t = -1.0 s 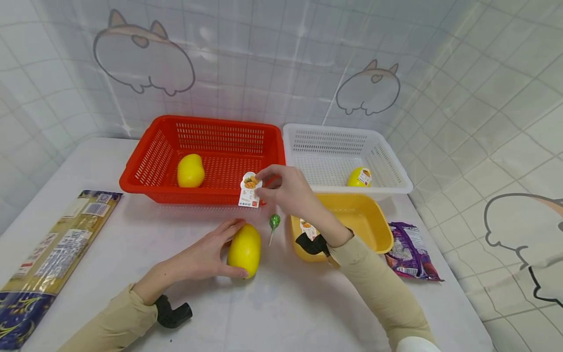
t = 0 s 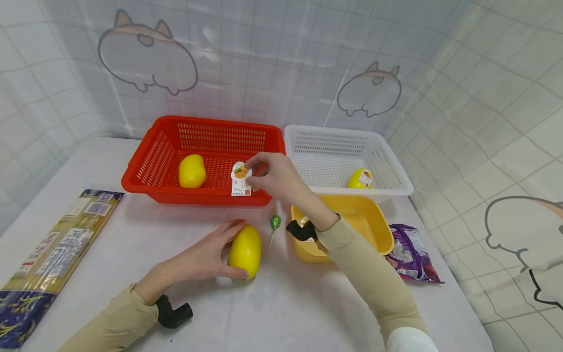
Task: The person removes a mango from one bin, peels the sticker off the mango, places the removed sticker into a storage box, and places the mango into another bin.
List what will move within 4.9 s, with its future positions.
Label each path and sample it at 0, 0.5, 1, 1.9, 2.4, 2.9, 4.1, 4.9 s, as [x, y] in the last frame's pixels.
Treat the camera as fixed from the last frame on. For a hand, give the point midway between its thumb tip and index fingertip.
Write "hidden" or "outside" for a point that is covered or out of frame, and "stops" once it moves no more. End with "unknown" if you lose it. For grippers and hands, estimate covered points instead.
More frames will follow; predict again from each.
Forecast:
white printed fruit sticker: [241, 179] [235, 173] [232, 170] [297, 203] [327, 219] [331, 231] stops
right hand: [237, 174] [231, 168] [228, 167] [294, 202] [323, 218] [326, 229] [324, 231] [327, 235]

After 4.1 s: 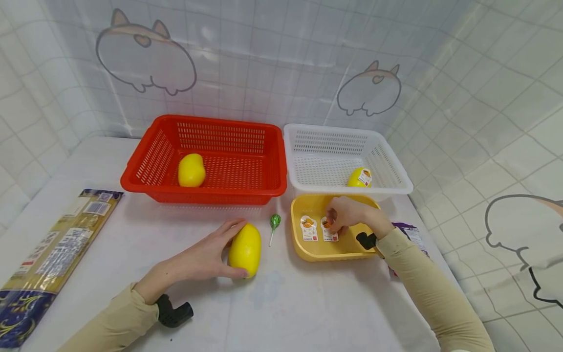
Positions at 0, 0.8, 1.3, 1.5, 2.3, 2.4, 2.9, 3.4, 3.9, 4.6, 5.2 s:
right hand: [324, 231] [327, 234] [330, 231] [327, 227] [289, 218] [279, 218] [251, 233] [239, 240] stops

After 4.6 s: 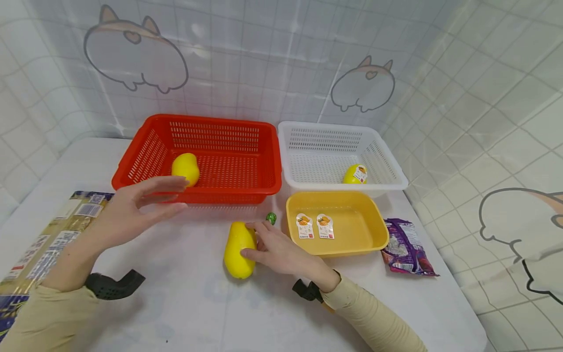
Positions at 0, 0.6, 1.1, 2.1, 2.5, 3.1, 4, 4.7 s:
plain yellow mango: [240, 250] [239, 251] [239, 252] [235, 254] [233, 253] [232, 248] [227, 233] [222, 209]
left hand: [174, 197] [125, 170] [119, 170] stops
right hand: [234, 242] [231, 241] [230, 241] [224, 246] [221, 244] [219, 239] [214, 224] [210, 199]

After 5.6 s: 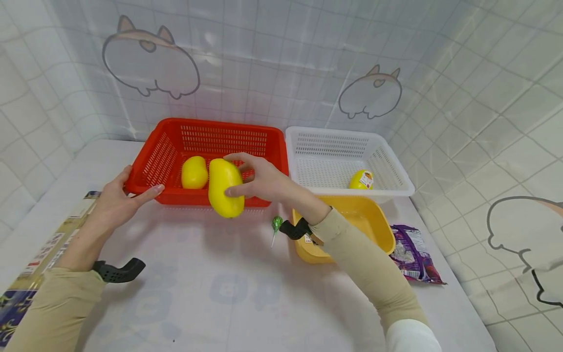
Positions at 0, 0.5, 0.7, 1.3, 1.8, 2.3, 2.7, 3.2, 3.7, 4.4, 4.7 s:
plain yellow mango: [226, 188] [223, 176] [223, 172] [222, 163] [220, 154] [219, 152] [223, 155] [225, 162] [228, 167] [228, 174] [228, 175]
right hand: [215, 176] [210, 163] [210, 159] [209, 150] [208, 142] [210, 140] [217, 143] [218, 149] [220, 157] [220, 166] [219, 166]

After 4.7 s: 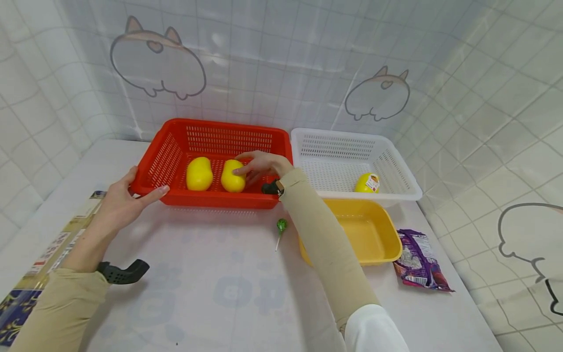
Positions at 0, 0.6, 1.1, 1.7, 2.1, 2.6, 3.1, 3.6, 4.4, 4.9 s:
right hand: [224, 167] [224, 168] [225, 166] [229, 149] [235, 143] [251, 144] [269, 147] [287, 149] [319, 151] [340, 150]

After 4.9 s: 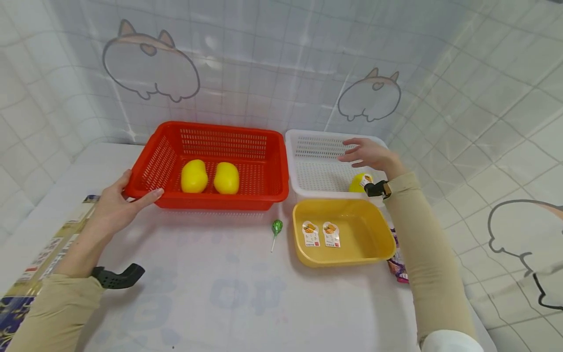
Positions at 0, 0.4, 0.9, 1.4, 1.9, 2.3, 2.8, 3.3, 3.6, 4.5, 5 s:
right hand: [334, 151] [349, 155] [358, 166] [357, 178] [352, 180] [351, 182] [351, 182] [350, 182] [349, 181] [347, 173] [349, 170]

